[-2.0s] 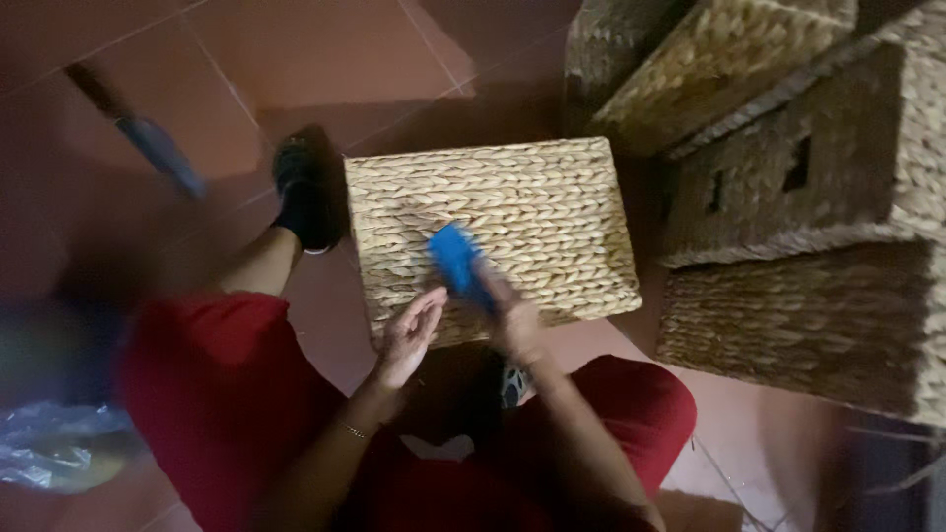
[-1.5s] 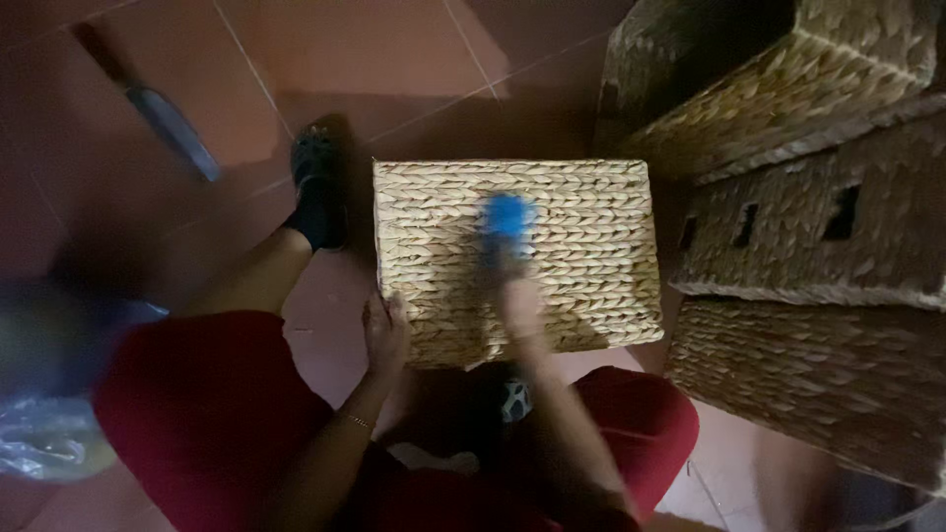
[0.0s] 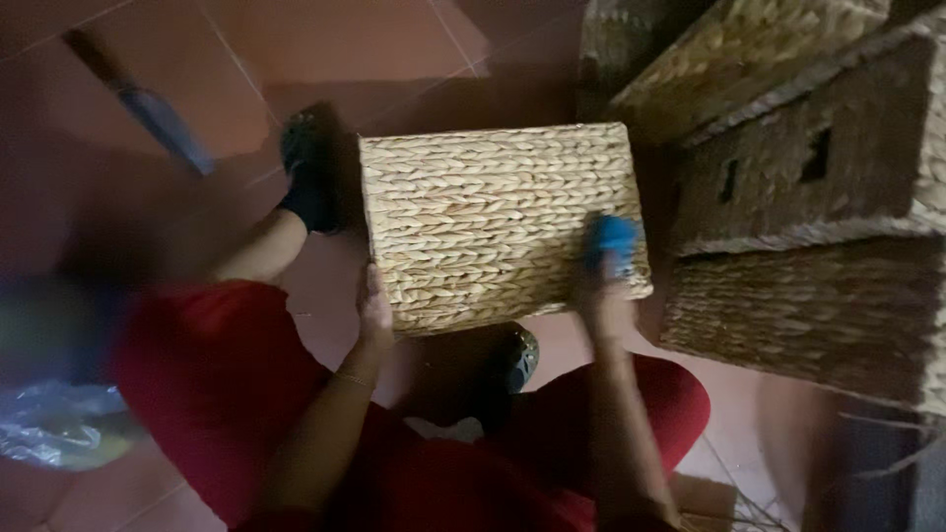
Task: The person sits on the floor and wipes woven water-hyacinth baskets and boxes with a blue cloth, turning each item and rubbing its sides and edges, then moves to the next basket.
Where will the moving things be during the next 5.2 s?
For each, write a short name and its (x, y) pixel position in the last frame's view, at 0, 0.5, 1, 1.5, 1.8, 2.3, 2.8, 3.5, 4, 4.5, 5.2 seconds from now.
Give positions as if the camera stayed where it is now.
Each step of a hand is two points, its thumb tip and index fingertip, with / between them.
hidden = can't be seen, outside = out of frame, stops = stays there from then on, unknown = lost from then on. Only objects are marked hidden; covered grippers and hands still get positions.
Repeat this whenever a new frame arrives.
blue cloth: (610, 244) (541, 267) (453, 294) (598, 242) (588, 248) (578, 259) (583, 242) (667, 264) (719, 224) (707, 247) (543, 328)
woven rectangular basket: (503, 226) (495, 220) (479, 219) (469, 229) (469, 229) (469, 229) (469, 229) (469, 229) hidden hidden hidden
woven rectangular box: (709, 62) (709, 62) (709, 62) (709, 62) (709, 62) outside outside (549, 104) (509, 182) (508, 191) (487, 200)
left hand: (371, 255)/(380, 250) (377, 261)/(380, 251) (372, 254)/(384, 269) (464, 155)/(452, 125) (632, 18)/(607, 13) outside outside (244, 168)/(293, 122) (328, 307)/(345, 297) (295, 294)/(315, 281) (330, 203)/(351, 188)
right hand: (578, 279)/(602, 251) (539, 306)/(553, 272) (458, 350)/(450, 320) (580, 280)/(605, 246) (569, 289)/(592, 251) (554, 302)/(584, 262) (563, 267)/(594, 241) (711, 234)/(684, 224) (710, 249)/(698, 245) (722, 270)/(700, 255) (535, 285)/(534, 273)

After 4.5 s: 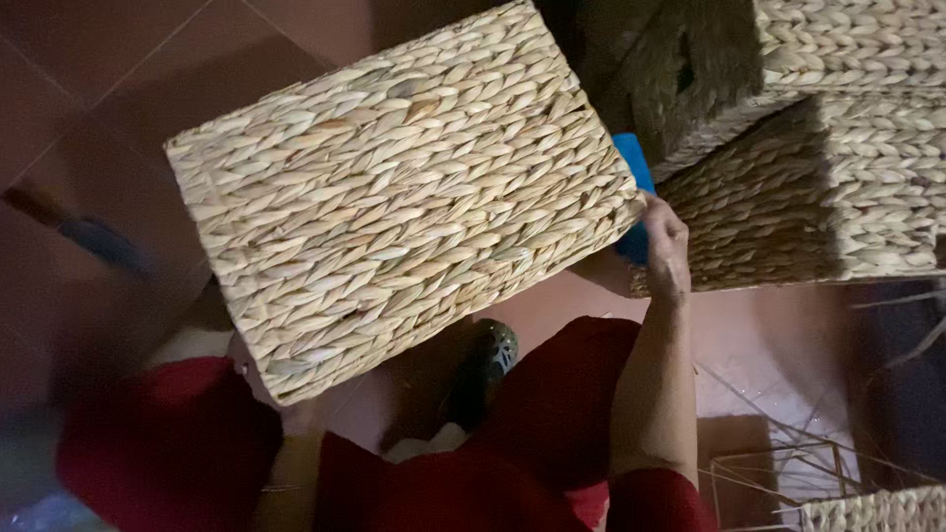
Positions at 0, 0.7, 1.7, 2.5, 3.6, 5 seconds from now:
blue cloth: (634, 185) (519, 314) (579, 257) (577, 225) (801, 277) (862, 205)
woven rectangular basket: hidden hidden (492, 208) (504, 207) (573, 226) (573, 226)
woven rectangular box: (402, 199) (400, 212) (521, 40) (528, 29) (625, 35) (625, 35)
narrow woven basket with handle cutouts: (813, 195) (813, 195) (813, 195) (813, 195) (813, 195) (720, 265)
left hand: (273, 356)/(294, 339) (273, 264)/(296, 244) (419, 230)/(393, 219) (451, 204)/(417, 182) (536, 251)/(549, 230) (611, 224)/(615, 195)
right hand: (654, 203)/(634, 195) (495, 276)/(495, 265) (578, 256)/(589, 229) (563, 242)/(596, 203) (789, 300)/(820, 279) (822, 272)/(855, 225)

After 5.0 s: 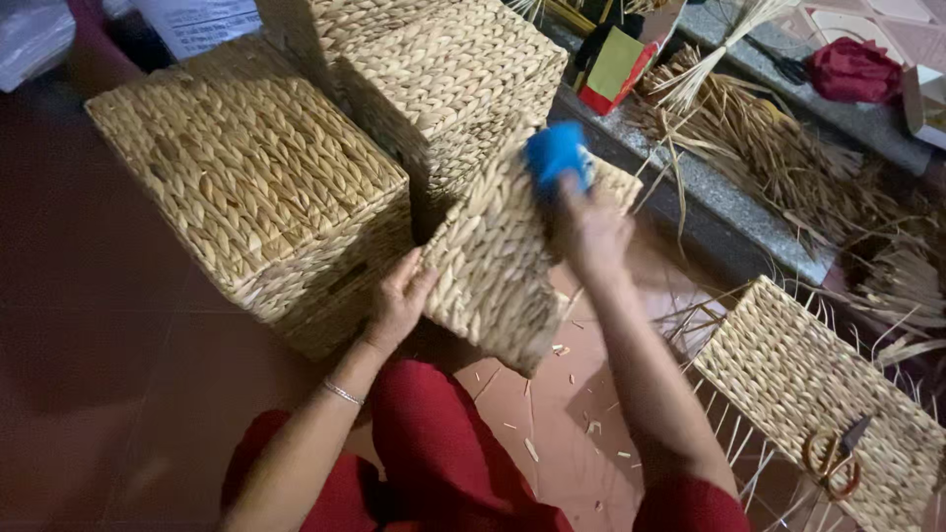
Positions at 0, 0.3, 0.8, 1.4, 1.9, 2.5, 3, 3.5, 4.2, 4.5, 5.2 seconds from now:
blue cloth: (557, 160) (454, 284) (498, 235) (435, 327) (502, 254) (550, 243) (432, 321) (528, 240) (419, 327) (469, 273) (539, 241)
narrow woven basket with handle cutouts: (517, 248) (518, 218) (506, 243) (418, 351) (406, 379) (437, 351) (455, 347) (442, 357) (445, 347) (445, 349) (438, 352)
left hand: (430, 273)/(422, 251) (419, 252)/(414, 235) (403, 264)/(399, 241) (269, 393)/(268, 378) (244, 449)/(284, 422) (275, 413)/(314, 392) (299, 410)/(292, 393) (315, 398)/(298, 394) (290, 398)/(287, 388) (301, 390)/(307, 390) (301, 393)/(300, 386)
right hand: (575, 211)/(564, 173) (500, 334)/(461, 298) (536, 279)/(531, 239) (470, 362)/(458, 322) (509, 281)/(516, 252) (548, 256)/(559, 237) (461, 373)/(439, 337) (539, 274)/(541, 252) (464, 343)/(452, 333) (482, 313)/(472, 286) (542, 270)/(554, 254)

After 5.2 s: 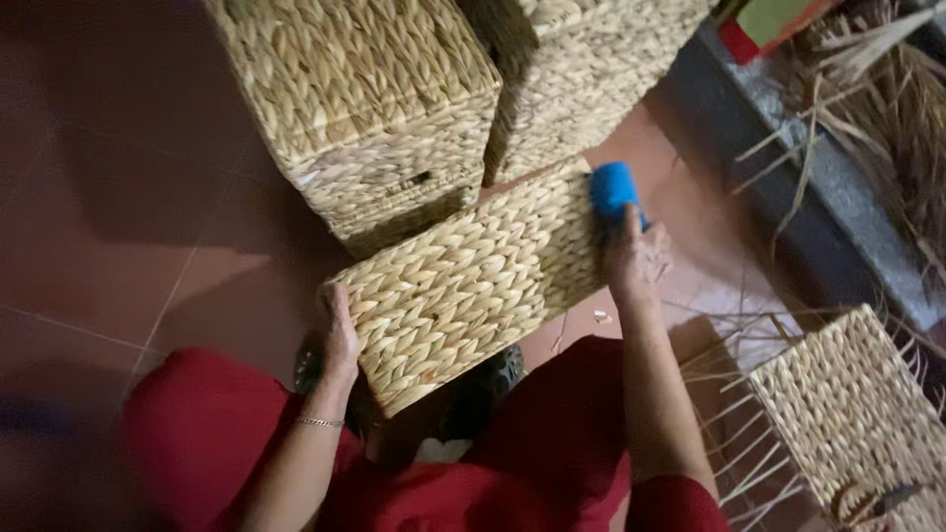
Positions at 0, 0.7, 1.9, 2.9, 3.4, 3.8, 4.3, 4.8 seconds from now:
blue cloth: (615, 197) (531, 218) (778, 287) (674, 251) (578, 223) (547, 234) (667, 278) (461, 314)
narrow woven basket with handle cutouts: (476, 284) (479, 283) (564, 290) (564, 292) (572, 298) (578, 294) (568, 291) (565, 282)
left hand: (335, 286)/(335, 279) (345, 288)/(343, 282) (464, 377)/(444, 324) (473, 361)/(443, 324) (480, 367)/(445, 333) (485, 359)/(447, 327) (482, 348)/(440, 318) (435, 323)/(434, 306)
right hand: (609, 229)/(627, 215) (572, 254)/(553, 220) (752, 308)/(773, 292) (648, 278)/(650, 251) (599, 261)/(592, 233) (554, 265)/(543, 234) (665, 320)/(675, 293) (483, 377)/(471, 337)

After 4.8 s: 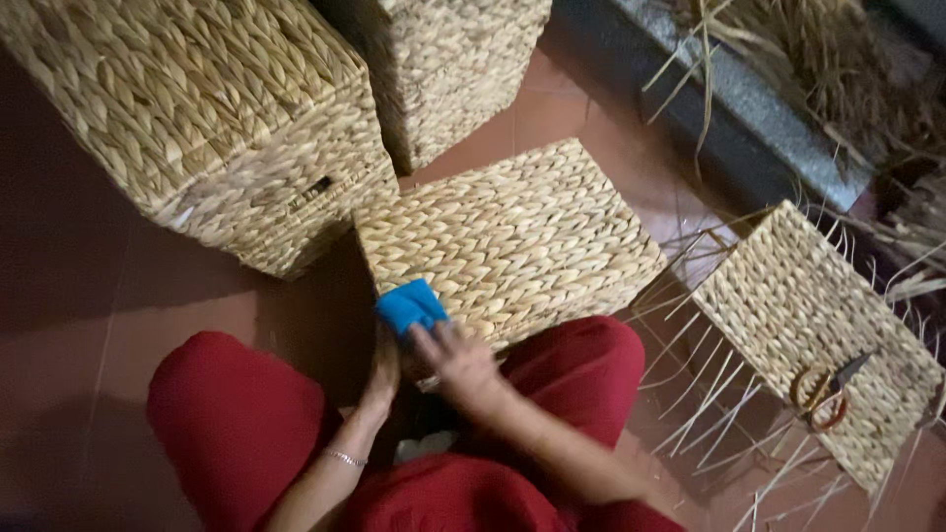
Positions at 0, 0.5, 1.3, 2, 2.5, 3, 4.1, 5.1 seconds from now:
blue cloth: (412, 310) (590, 227) (586, 179) (439, 273) (417, 282) (444, 266) (608, 170) (639, 191)
narrow woven basket with handle cutouts: (510, 251) (506, 256) (518, 259) (519, 254) (519, 254) (519, 254) (514, 261) (518, 277)
left hand: (393, 325)/(389, 307) (400, 326)/(395, 305) (413, 329)/(407, 307) (420, 282)/(427, 274) (417, 290)/(417, 276) (427, 300)/(423, 286) (432, 321)/(408, 304) (399, 258)/(376, 261)
right hand: (450, 365)/(427, 331) (582, 264)/(577, 238) (578, 207)/(580, 198) (475, 264)/(455, 251) (435, 315)/(435, 266) (483, 290)/(472, 248) (605, 192)/(612, 169) (640, 184)/(651, 174)

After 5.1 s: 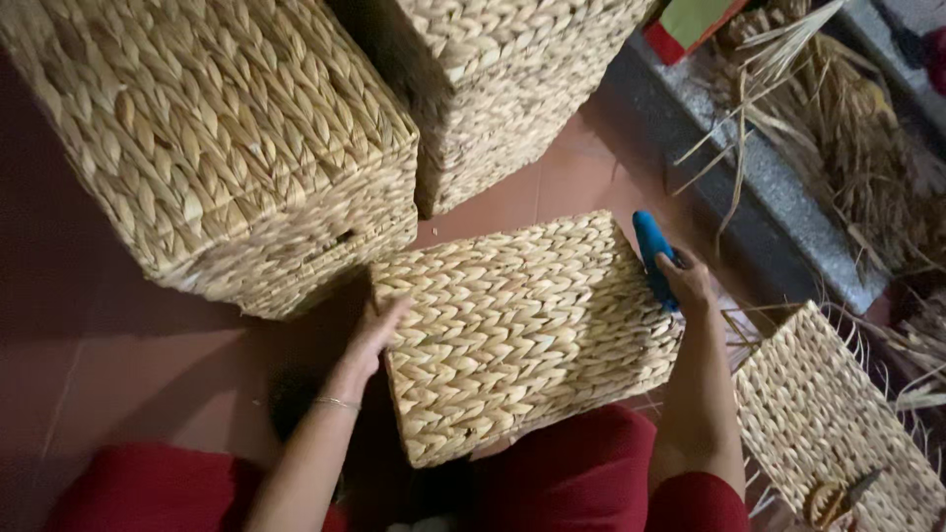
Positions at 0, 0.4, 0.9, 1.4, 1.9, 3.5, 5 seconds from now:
blue cloth: (656, 260) (713, 263) (695, 311) (621, 259) (659, 247) (661, 263) (652, 316)
narrow woven basket with handle cutouts: (525, 334) (546, 312) (542, 287) (566, 321) (563, 320) (564, 315) (572, 311)
left hand: (405, 301)/(377, 297) (437, 310)/(406, 273) (440, 375)/(402, 332) (469, 423)/(416, 353) (466, 410)/(428, 351) (464, 400)/(419, 342) (470, 409)/(414, 342)
right hand: (658, 254)/(669, 244) (719, 260)/(725, 253) (715, 301)/(718, 296) (612, 301)/(628, 267) (659, 276)/(665, 276) (669, 303)/(672, 266) (634, 344)/(668, 324)

